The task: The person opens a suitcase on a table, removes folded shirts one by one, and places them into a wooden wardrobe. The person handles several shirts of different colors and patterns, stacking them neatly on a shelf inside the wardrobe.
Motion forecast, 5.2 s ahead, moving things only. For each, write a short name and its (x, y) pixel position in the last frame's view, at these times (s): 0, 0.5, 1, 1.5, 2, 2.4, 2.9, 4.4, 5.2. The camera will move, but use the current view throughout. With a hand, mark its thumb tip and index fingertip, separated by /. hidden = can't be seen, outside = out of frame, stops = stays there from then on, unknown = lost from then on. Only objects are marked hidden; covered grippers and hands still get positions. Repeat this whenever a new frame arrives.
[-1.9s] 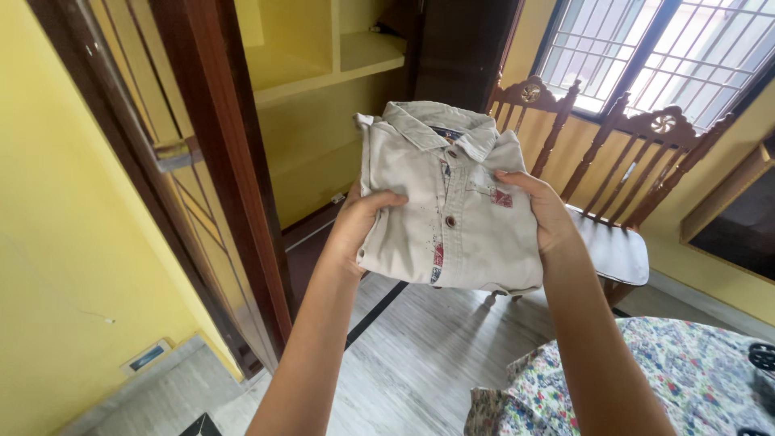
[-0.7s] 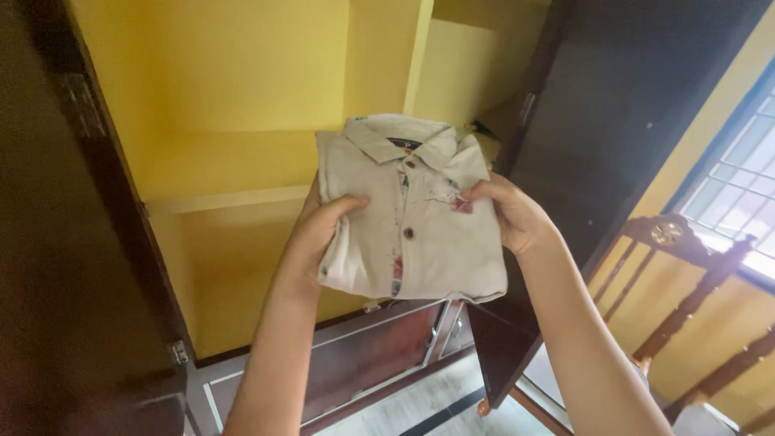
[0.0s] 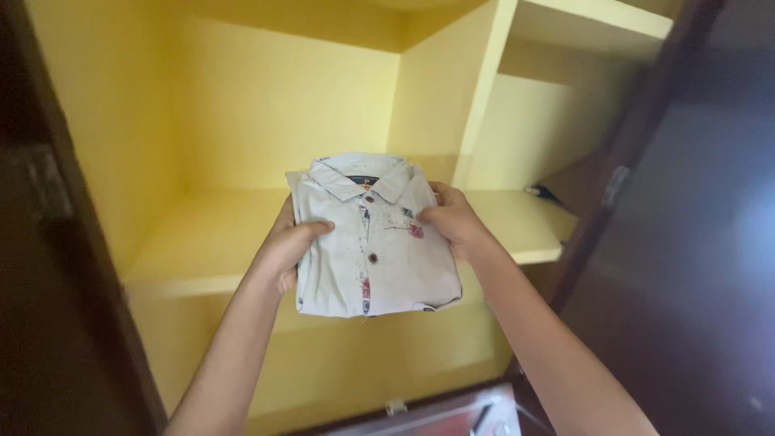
beige button-up shirt: (371, 242) (361, 208) (366, 200) (378, 235) (378, 235) (378, 235) (378, 235) hidden hidden
left hand: (328, 226)/(311, 188) (349, 213)/(328, 176) (362, 222)/(353, 201) (432, 242)/(411, 200) (611, 340)/(580, 258) outside unknown
right hand: (421, 218)/(417, 188) (378, 199)/(387, 175) (369, 212)/(378, 201) (460, 270)/(475, 229) (656, 384)/(704, 317) outside unknown

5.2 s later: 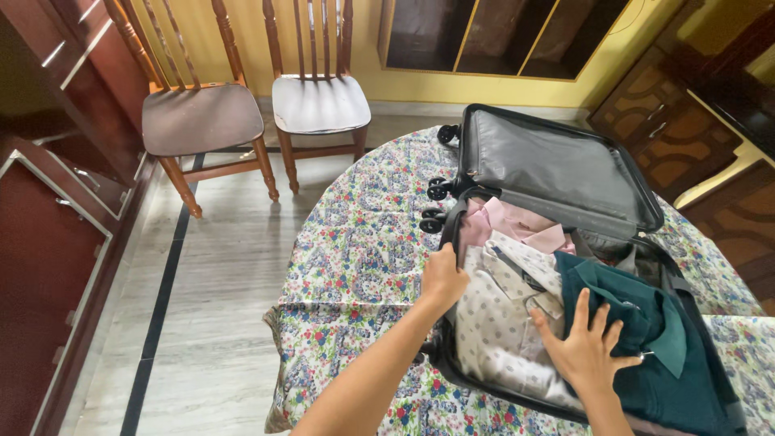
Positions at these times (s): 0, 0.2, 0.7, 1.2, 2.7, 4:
dark teal zip shirt: (648, 345) (648, 345) (648, 345) (613, 339) (435, 285) outside
black wheeled suitcase: (567, 254) (536, 242) (538, 254) (570, 258) stops
left hand: (458, 270)/(451, 259) (425, 247)/(422, 231) (409, 254)/(406, 225) (547, 317)/(516, 307) (373, 268)/(393, 268) outside
right hand: (535, 315)/(589, 290) (498, 300)/(551, 277) (510, 326)/(549, 297) (643, 366)/(701, 370) (528, 270)/(497, 262) (119, 34)/(111, 34)

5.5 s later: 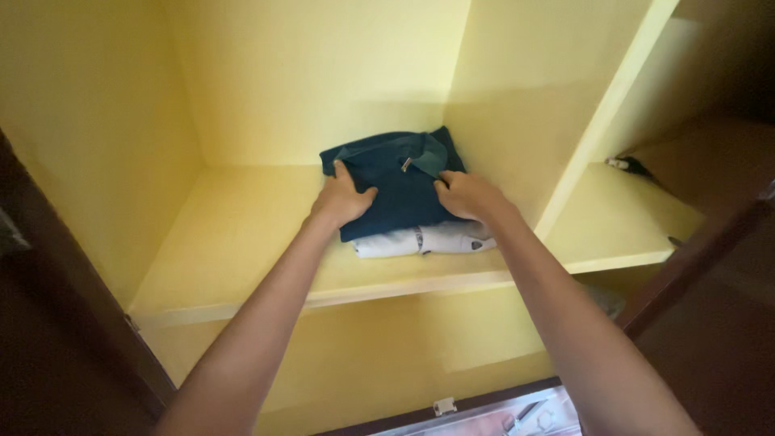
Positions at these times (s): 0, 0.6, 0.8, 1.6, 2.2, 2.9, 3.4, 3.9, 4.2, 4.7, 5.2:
left hand: (373, 192)/(328, 156) (445, 201)/(410, 148) (518, 246)/(479, 175) outside unknown
right hand: (438, 183)/(442, 180) (515, 232)/(528, 195) (589, 287)/(628, 224) unknown

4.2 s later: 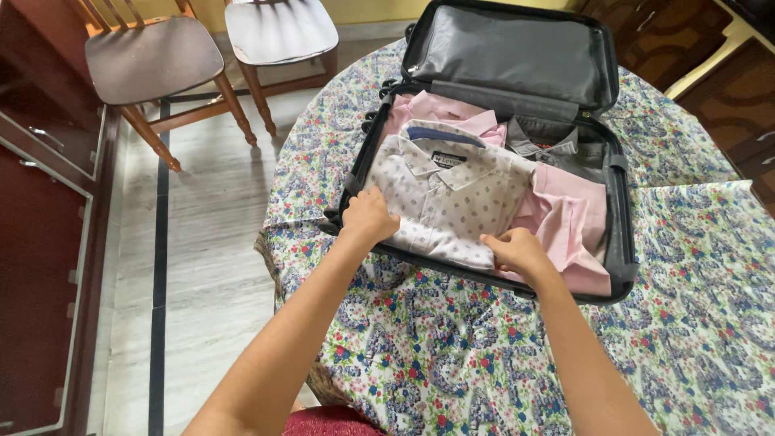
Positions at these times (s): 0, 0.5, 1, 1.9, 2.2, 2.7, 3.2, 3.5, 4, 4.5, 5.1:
white patterned shirt: (446, 200) (452, 195) (460, 201) (449, 224) (449, 226) (374, 154) (143, 109) (4, 85) outside outside outside
left hand: (396, 219)/(374, 196) (389, 214)/(374, 211) (409, 200)/(412, 202) (401, 194)/(409, 207) (413, 223)/(408, 203) (327, 165)/(318, 141) (88, 131)/(80, 103) outside outside outside outside
right hand: (485, 237)/(497, 256) (486, 241)/(488, 241) (507, 226)/(497, 231) (494, 244)/(480, 240) (496, 236)/(483, 232) (438, 161)/(426, 156) (251, 95)/(235, 91) (134, 69)/(124, 66) outside outside outside

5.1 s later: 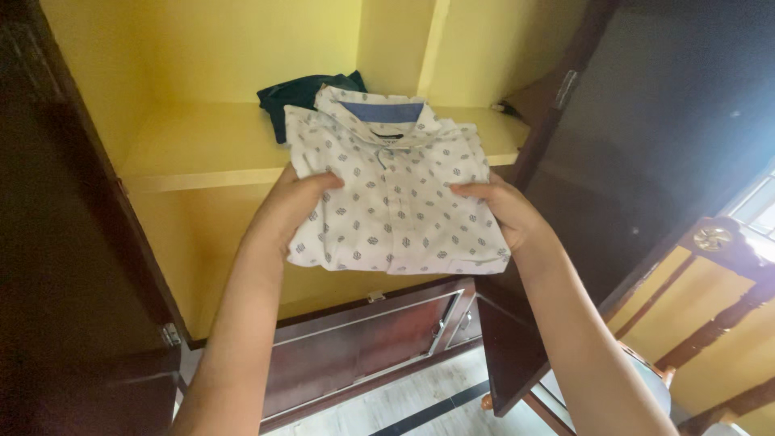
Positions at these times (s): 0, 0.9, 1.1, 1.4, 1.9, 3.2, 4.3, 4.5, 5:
white patterned shirt: (390, 188) (329, 99) (329, 98) (329, 98) (320, 101) (320, 101) hidden hidden hidden
left hand: (339, 179)/(330, 158) (300, 98)/(258, 58) (312, 95)/(292, 55) (341, 101)/(334, 85) (352, 111)/(339, 85) (538, 283)/(526, 215) outside unknown
right hand: (454, 189)/(447, 167) (385, 89)/(381, 56) (364, 87)/(367, 77) (341, 97)/(348, 89) (372, 121)/(381, 104) (556, 315)/(614, 275) unknown

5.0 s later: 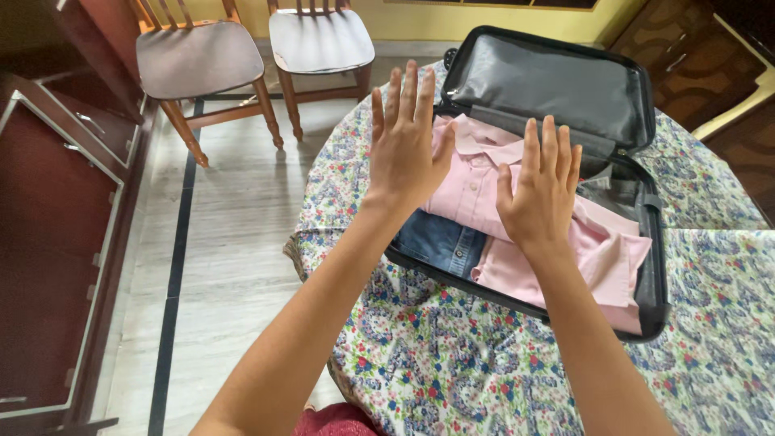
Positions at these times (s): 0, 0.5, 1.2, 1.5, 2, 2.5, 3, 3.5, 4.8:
pink button-up shirt: (472, 179) (472, 179) (472, 179) (489, 156) (499, 155) (496, 177) (487, 183) (452, 186) outside
pale pink collared shirt: (587, 266) (569, 264) (564, 252) (584, 250) (584, 250) (584, 250) (584, 250) (584, 250) hidden
left hand: (450, 128)/(426, 73) (493, 235)/(483, 234) (462, 201)/(450, 183) (446, 199)/(425, 166) (449, 200)/(425, 179) (463, 197)/(462, 199) (450, 212)/(449, 191) (404, 189)/(398, 168) outside
right hand: (503, 168)/(535, 121) (599, 300)/(646, 240) (559, 208)/(555, 195) (507, 205)/(524, 225) (534, 203)/(526, 204) (535, 238)/(526, 241) (537, 220)/(525, 215) (516, 203)/(505, 193) outside

